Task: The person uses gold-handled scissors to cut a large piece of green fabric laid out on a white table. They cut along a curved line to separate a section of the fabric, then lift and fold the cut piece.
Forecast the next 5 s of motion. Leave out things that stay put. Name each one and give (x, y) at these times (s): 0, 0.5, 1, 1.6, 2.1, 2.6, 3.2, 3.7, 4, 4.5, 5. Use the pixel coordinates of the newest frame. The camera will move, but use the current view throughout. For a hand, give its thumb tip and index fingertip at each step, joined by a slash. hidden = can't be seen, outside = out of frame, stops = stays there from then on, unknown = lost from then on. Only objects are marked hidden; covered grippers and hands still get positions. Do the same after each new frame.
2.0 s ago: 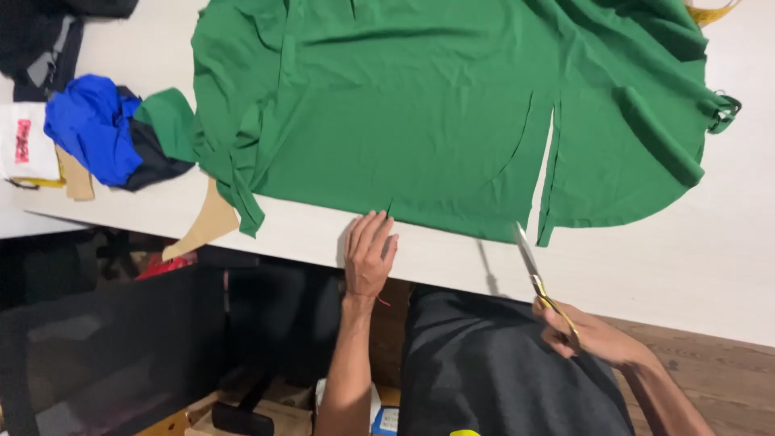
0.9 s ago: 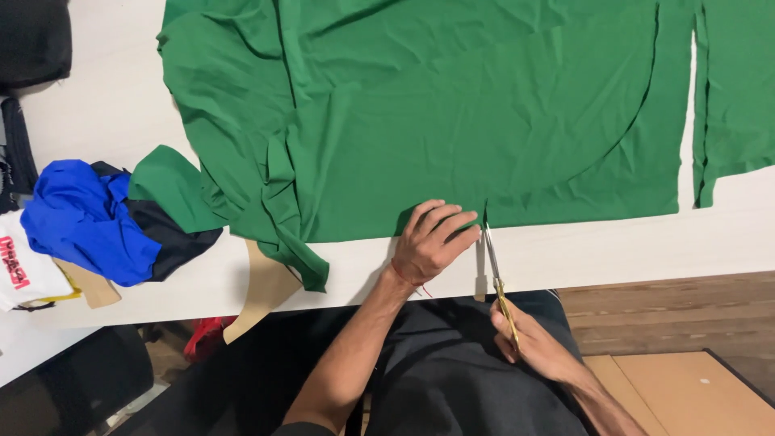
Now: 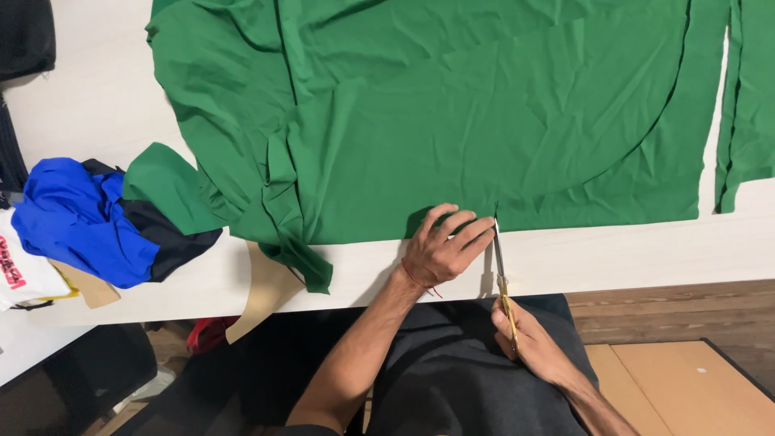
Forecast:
gold-handled scissors: (503, 286) (503, 283) (502, 280) (501, 276) (501, 270) (499, 264) (499, 256) (500, 254) (510, 284) (567, 312) (734, 276)
left hand: (486, 232)/(490, 230) (483, 233)/(486, 233) (479, 233)/(488, 234) (483, 233)/(487, 234) (481, 234)/(488, 233) (481, 232)/(488, 234) (481, 232)/(487, 233) (482, 233)/(489, 234) (489, 228)/(486, 235) (503, 236)/(488, 238) (613, 222)/(609, 199)
right hand: (493, 311)/(503, 328) (493, 310)/(502, 326) (491, 304)/(504, 322) (487, 301)/(505, 317) (488, 290)/(502, 311) (485, 287)/(501, 307) (487, 279)/(503, 300) (487, 279)/(500, 297) (503, 308)/(517, 327) (575, 349)/(561, 357) outside/(725, 332)

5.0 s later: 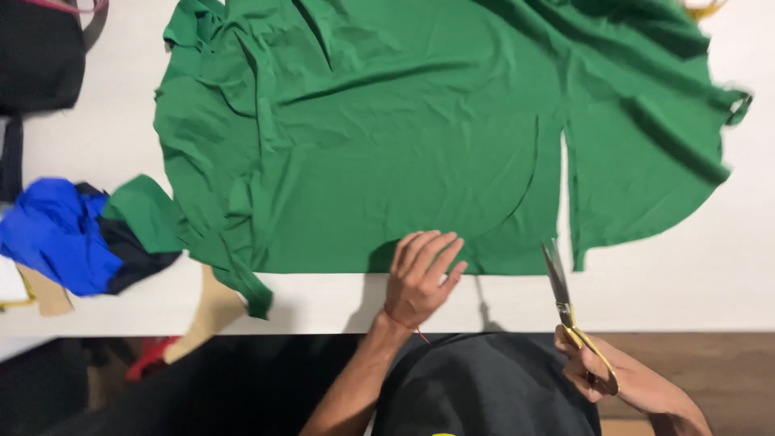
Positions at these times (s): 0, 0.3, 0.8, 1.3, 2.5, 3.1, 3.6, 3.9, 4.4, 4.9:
gold-handled scissors: (567, 315) (681, 240) (649, 129) (642, 113) (621, 103) (621, 102) (618, 101) (616, 100) (613, 99) (609, 100)
left hand: (464, 260)/(461, 242) (590, 222)/(575, 187) (585, 150)/(570, 121) (574, 151)/(555, 126) (567, 154)/(550, 127) stops
right hand: (586, 356)/(566, 363) (716, 265)/(694, 293) (673, 131)/(689, 161) (670, 121)/(706, 124) (660, 116)/(685, 115) (660, 115)/(681, 116) (656, 113)/(681, 115) (654, 115)/(684, 101) (655, 113)/(683, 104) (645, 113)/(676, 101)

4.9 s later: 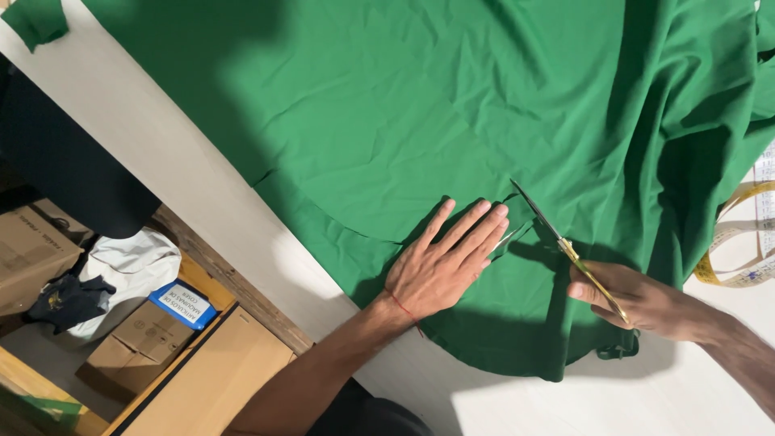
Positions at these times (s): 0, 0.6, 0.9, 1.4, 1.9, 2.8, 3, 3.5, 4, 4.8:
gold-handled scissors: (567, 248) (561, 244) (556, 240) (555, 238) (561, 243) (557, 361) (530, 388) outside outside outside
large green fabric: (436, 125) (436, 125) (436, 125) (436, 125) (436, 125) (436, 125) (436, 125) (436, 125) (443, 81) (434, 14)
left hand: (488, 253)/(505, 220) (487, 253)/(503, 221) (487, 253)/(503, 221) (486, 253)/(504, 220) (489, 252)/(505, 220) (495, 264)/(510, 226) (495, 265)/(513, 231) (495, 268)/(518, 238) (433, 358)/(457, 341) outside
right hand: (571, 291)/(595, 306) (563, 290)/(594, 300) (559, 286)/(587, 298) (558, 283)/(584, 297) (564, 281)/(576, 298) (559, 400)/(550, 410) (538, 435)/(513, 427) outside outside outside

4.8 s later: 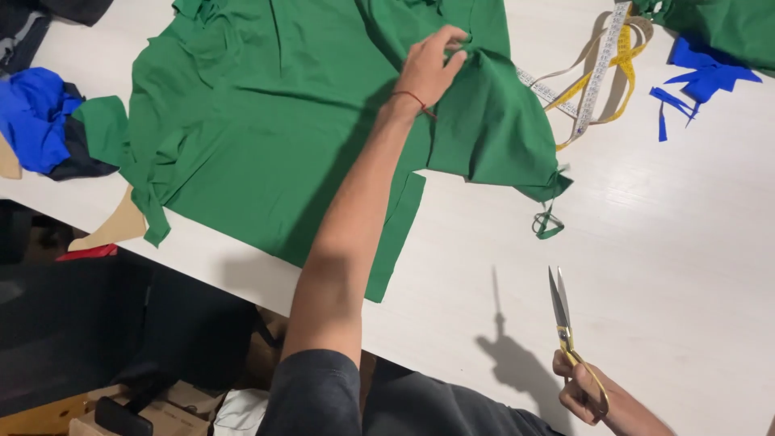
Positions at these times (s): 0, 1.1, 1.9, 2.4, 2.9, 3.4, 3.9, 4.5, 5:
gold-handled scissors: (566, 337) (464, 312) (353, 327) (352, 298) (272, 315) (216, 271) (220, 237) (229, 225) (217, 252)
large green fabric: (333, 121) (359, 131) (359, 131) (359, 131) (340, 143) (324, 143) (314, 142) (305, 127) (297, 128)
left hand: (463, 53)/(466, 40) (301, 305)/(293, 290) (227, 276)/(218, 268) (250, 252)/(245, 244) (237, 219)/(234, 218) (242, 209)/(243, 209) (250, 199)/(258, 199) (247, 200)/(256, 205) (247, 218)/(252, 217)
right hand: (572, 365)/(561, 389) (463, 339)/(481, 354) (357, 356)/(348, 365) (341, 332)/(340, 336) (254, 330)/(240, 333) (196, 277)/(193, 300) (200, 238)/(189, 235) (210, 220)/(197, 218) (195, 247)/(183, 244)

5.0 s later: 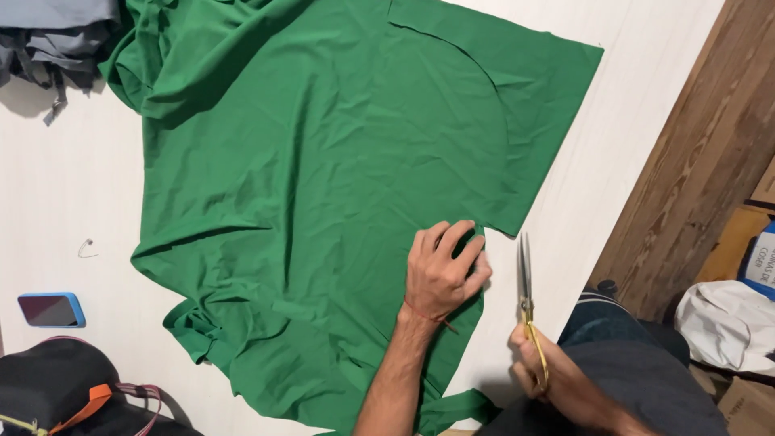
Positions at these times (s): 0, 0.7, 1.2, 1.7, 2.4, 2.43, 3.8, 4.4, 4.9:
gold-handled scissors: (527, 309) (521, 302) (524, 296) (525, 285) (518, 293) (515, 296) (472, 292) (469, 289) (471, 286)
left hand: (480, 249)/(480, 240) (490, 230)/(488, 215) (492, 233)/(491, 225) (491, 233)/(490, 225) (494, 244)/(471, 235) (492, 244)/(470, 236) (454, 243)/(456, 239) stops
right hand: (523, 338)/(516, 357) (520, 324)/(518, 351) (526, 323)/(518, 345) (529, 309)/(522, 332) (521, 317)/(510, 337) (519, 320)/(509, 340) (457, 319)/(452, 335) (452, 314)/(451, 332) (455, 310)/(453, 327)

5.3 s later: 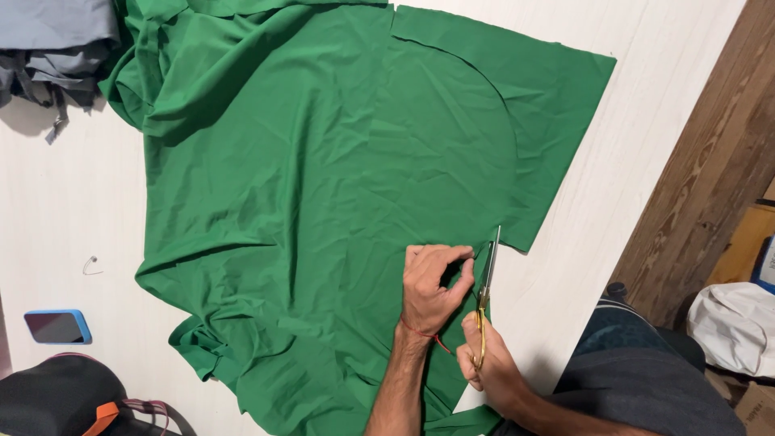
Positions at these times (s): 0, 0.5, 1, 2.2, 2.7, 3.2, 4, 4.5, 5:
gold-handled scissors: (484, 296) (485, 294) (484, 293) (487, 288) (489, 307) (551, 354) outside outside outside
large green fabric: (346, 206) (348, 206) (349, 205) (350, 205) (351, 211) (349, 215) (376, 197) (372, 202) (342, 183)
left hand: (469, 256)/(470, 254) (469, 256)/(470, 253) (470, 255)/(471, 253) (471, 256)/(473, 254) (472, 256)/(474, 254) (472, 259)/(476, 249) (498, 273)/(474, 265) (479, 266)/(457, 259) (469, 252)/(451, 239)
right hand: (465, 319)/(468, 342) (466, 317)/(467, 338) (465, 315)/(468, 341) (466, 309)/(468, 331) (473, 329)/(476, 352) (559, 383)/(552, 394) outside outside outside

